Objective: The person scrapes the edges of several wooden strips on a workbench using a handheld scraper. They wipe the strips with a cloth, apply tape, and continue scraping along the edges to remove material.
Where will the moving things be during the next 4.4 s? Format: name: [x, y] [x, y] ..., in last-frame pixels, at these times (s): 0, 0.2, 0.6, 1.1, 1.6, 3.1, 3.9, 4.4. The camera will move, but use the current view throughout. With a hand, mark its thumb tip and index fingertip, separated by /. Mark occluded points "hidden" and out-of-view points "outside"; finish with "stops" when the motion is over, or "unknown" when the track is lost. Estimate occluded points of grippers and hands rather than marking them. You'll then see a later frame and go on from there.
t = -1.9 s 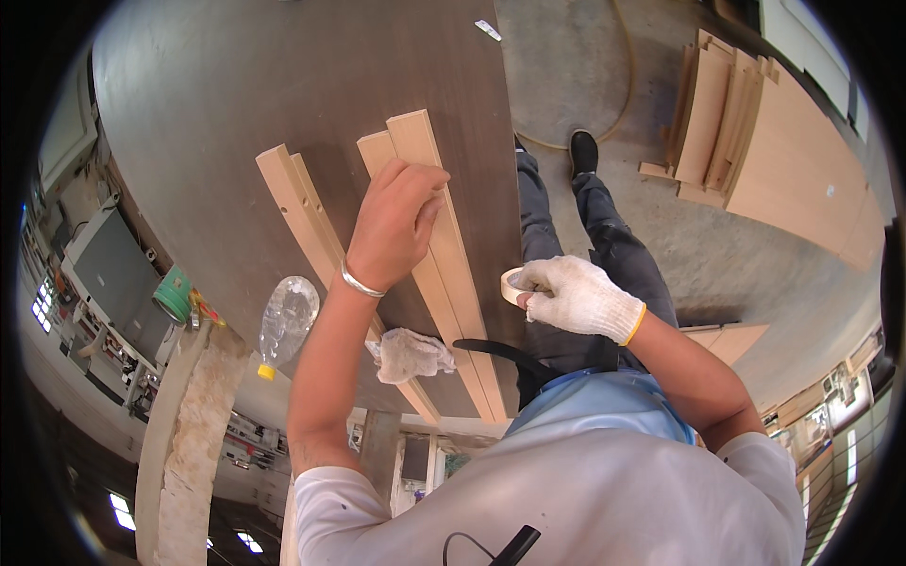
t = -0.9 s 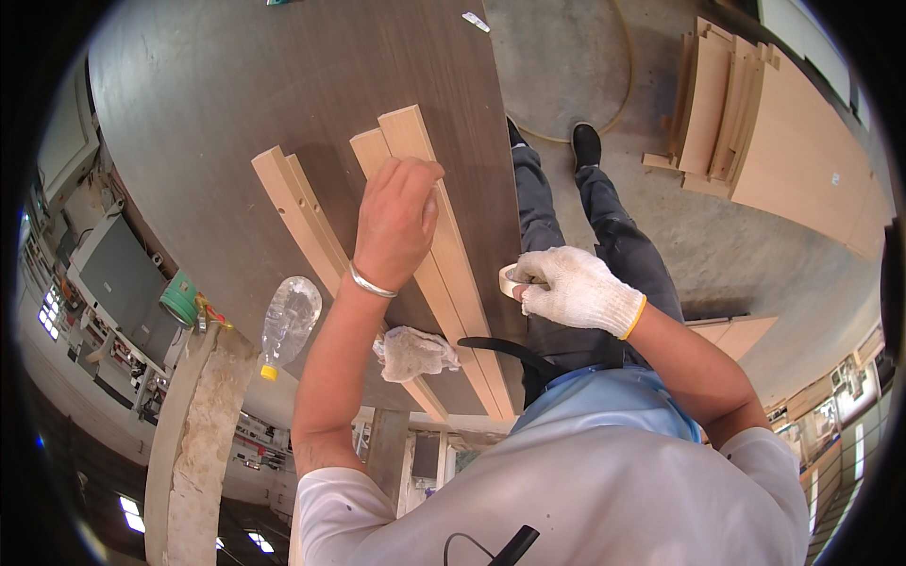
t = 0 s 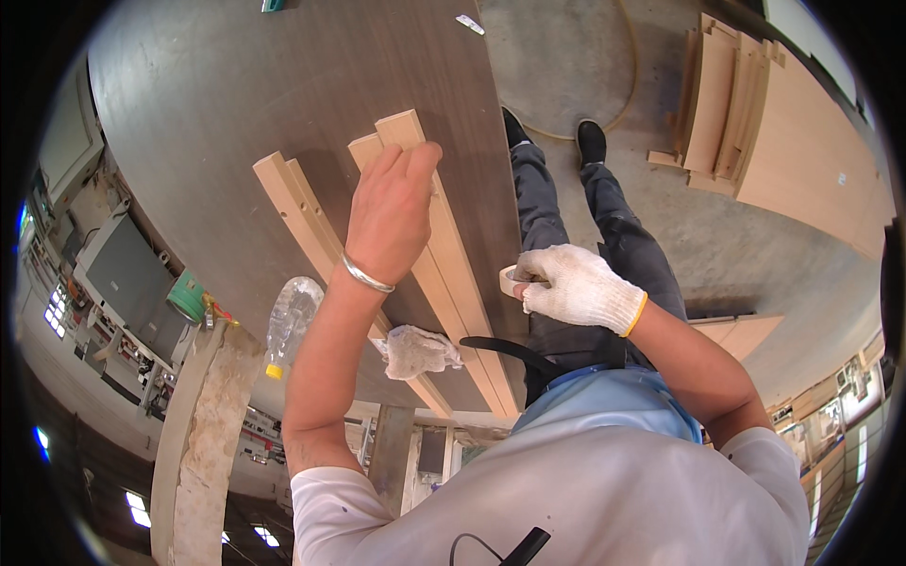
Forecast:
roll of masking tape: [515, 282] [515, 282] [516, 285] [524, 270] [491, 264] [269, 109] stops
teal handheld scraper: [273, 4] [273, 4] [273, 4] [273, 4] [273, 4] [423, 197] [413, 206] [412, 205]
left hand: [421, 183]/[434, 157] [426, 182]/[423, 145] [427, 175]/[386, 123] [440, 157]/[390, 118] [455, 189]/[405, 142] [478, 210]/[439, 172] [474, 231]/[412, 194] [472, 240]/[417, 204]
right hand: [519, 286]/[524, 288] [519, 286]/[526, 289] [528, 286]/[532, 284] [536, 257]/[540, 267] [507, 235]/[523, 249] [495, 182]/[477, 194] [480, 201]/[460, 224] [477, 203]/[459, 222]

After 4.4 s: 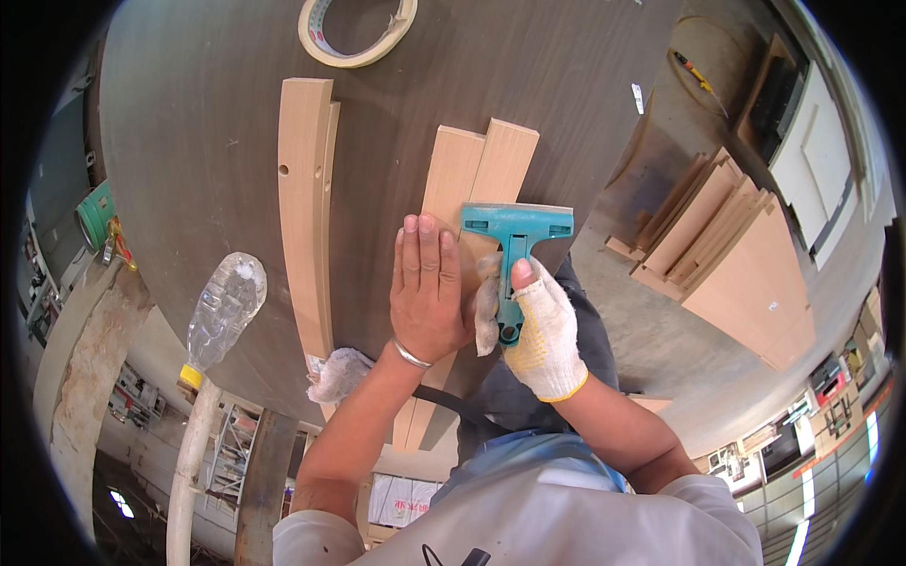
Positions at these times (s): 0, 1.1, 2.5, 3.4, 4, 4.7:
teal handheld scraper: [515, 249] [518, 241] [525, 220] [533, 195] [531, 204] [527, 206]
right hand: [527, 258]/[485, 265] [527, 252]/[487, 265] [537, 236]/[491, 256] [548, 214]/[501, 231] [544, 217]/[499, 239] [539, 226]/[494, 246]

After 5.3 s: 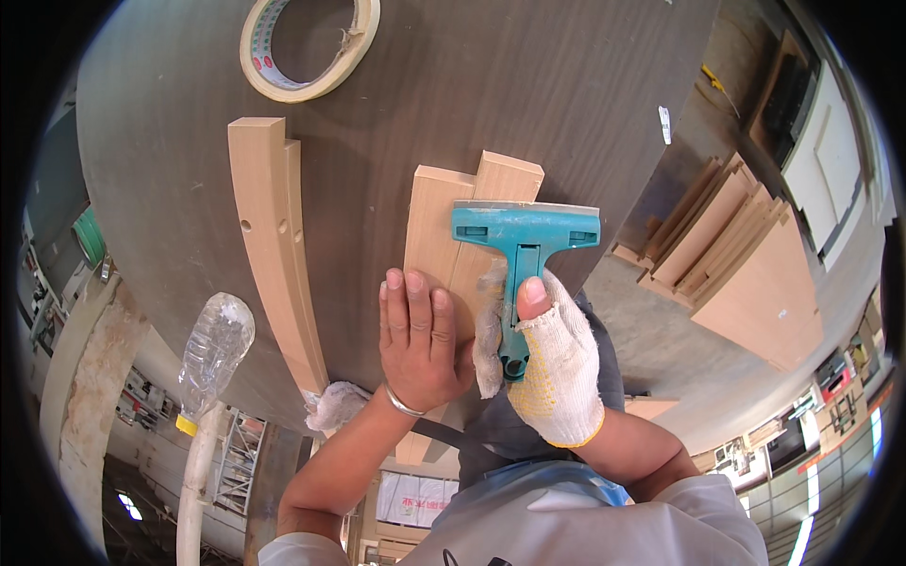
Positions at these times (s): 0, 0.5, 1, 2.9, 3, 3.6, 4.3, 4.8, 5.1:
teal handheld scraper: [525, 256] [532, 246] [535, 238] [685, 281] [685, 280] [631, 304] [551, 281] stops
left hand: [472, 335]/[439, 283] [476, 337]/[439, 284] [477, 337]/[438, 284] [496, 246]/[502, 189] [495, 243]/[504, 188] [470, 303]/[435, 267] [475, 317]/[423, 281] stops
right hand: [541, 276]/[490, 285] [547, 264]/[493, 275] [552, 254]/[494, 269] [686, 301]/[665, 263] [686, 301]/[664, 263] [641, 321]/[592, 275] [553, 261]/[509, 263] [554, 265]/[511, 272] [558, 257]/[509, 265]

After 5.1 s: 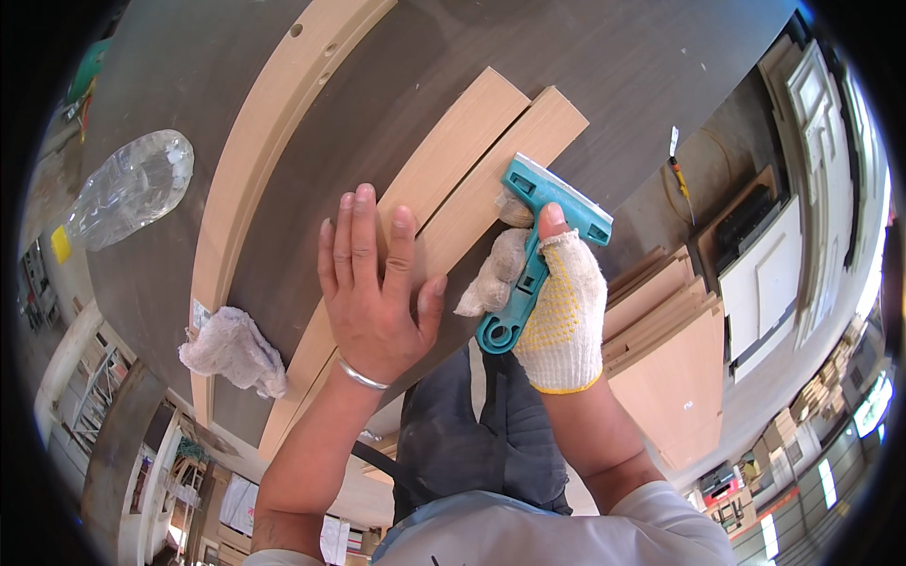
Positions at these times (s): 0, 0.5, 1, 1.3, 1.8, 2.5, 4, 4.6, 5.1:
teal handheld scraper: [542, 232] [549, 228] [549, 227] [550, 225] [537, 223] [536, 221] [541, 208] [549, 204] [544, 230]
right hand: [565, 205]/[503, 212] [571, 197]/[506, 205] [572, 196]/[507, 206] [575, 195]/[509, 206] [560, 196]/[500, 212] [557, 192]/[498, 211] [564, 176]/[506, 199] [572, 168]/[517, 193] [567, 202]/[507, 229]

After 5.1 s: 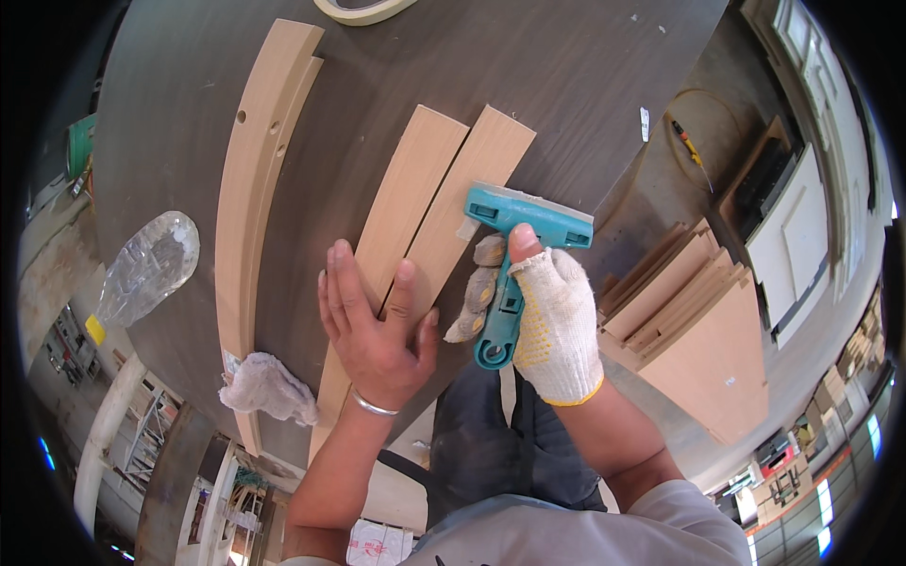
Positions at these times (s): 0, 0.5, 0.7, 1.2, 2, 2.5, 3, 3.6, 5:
teal handheld scraper: [518, 249] [518, 233] [515, 239] [632, 217] [591, 325] [627, 311] [608, 331] [573, 349] [619, 250]
light wooden strip with tape patch: [423, 276] [423, 276] [423, 276] [423, 276] [418, 284] [421, 294] [424, 328] [424, 328] [440, 304]
left hand: [426, 309]/[409, 254] [428, 310]/[412, 254] [428, 311]/[412, 254] [427, 307]/[410, 253] [487, 195]/[514, 169] [486, 203]/[516, 160] [542, 345]/[560, 315] [555, 354]/[532, 322] [451, 326]/[436, 293]
right hand: [534, 218]/[484, 253] [532, 203]/[480, 234] [529, 203]/[477, 238] [668, 198]/[623, 206] [606, 312]/[573, 315] [642, 325]/[620, 260] [627, 343]/[583, 296] [565, 395]/[548, 326] [582, 224]/[586, 195]

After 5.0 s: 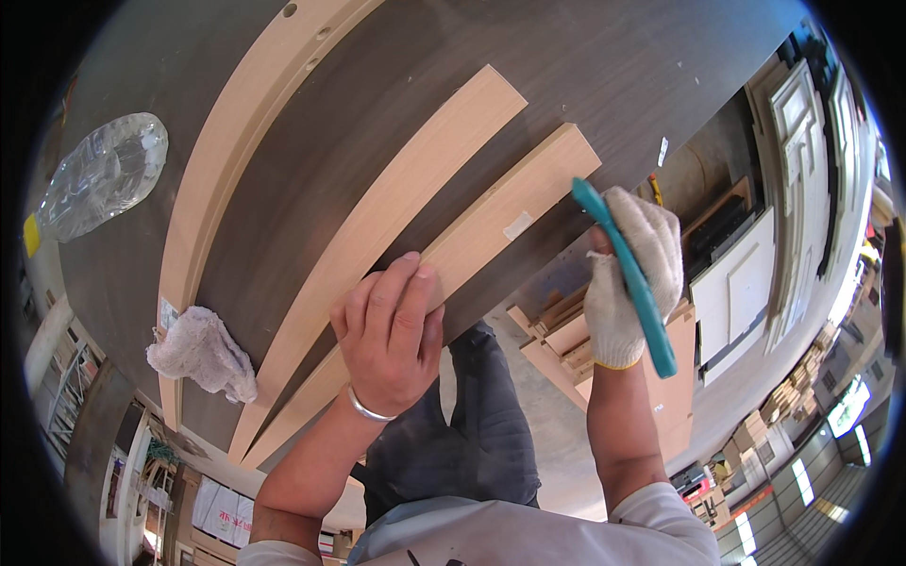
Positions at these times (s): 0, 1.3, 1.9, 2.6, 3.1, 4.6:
teal handheld scraper: [620, 255] [615, 245] [592, 268] [600, 256] [568, 289] [589, 332]
light wooden strip with tape patch: [429, 279] [431, 278] [435, 274] [435, 274] [435, 273] [469, 262]
left hand: [426, 307]/[427, 266] [423, 304]/[427, 265] [423, 307]/[426, 266] [424, 308]/[425, 267] [423, 308]/[424, 268] [527, 229]/[571, 186]
right hand: [587, 225]/[603, 199] [583, 221]/[605, 193] [563, 237]/[587, 210] [568, 231]/[590, 205] [551, 257]/[570, 230] [571, 323]/[574, 298]

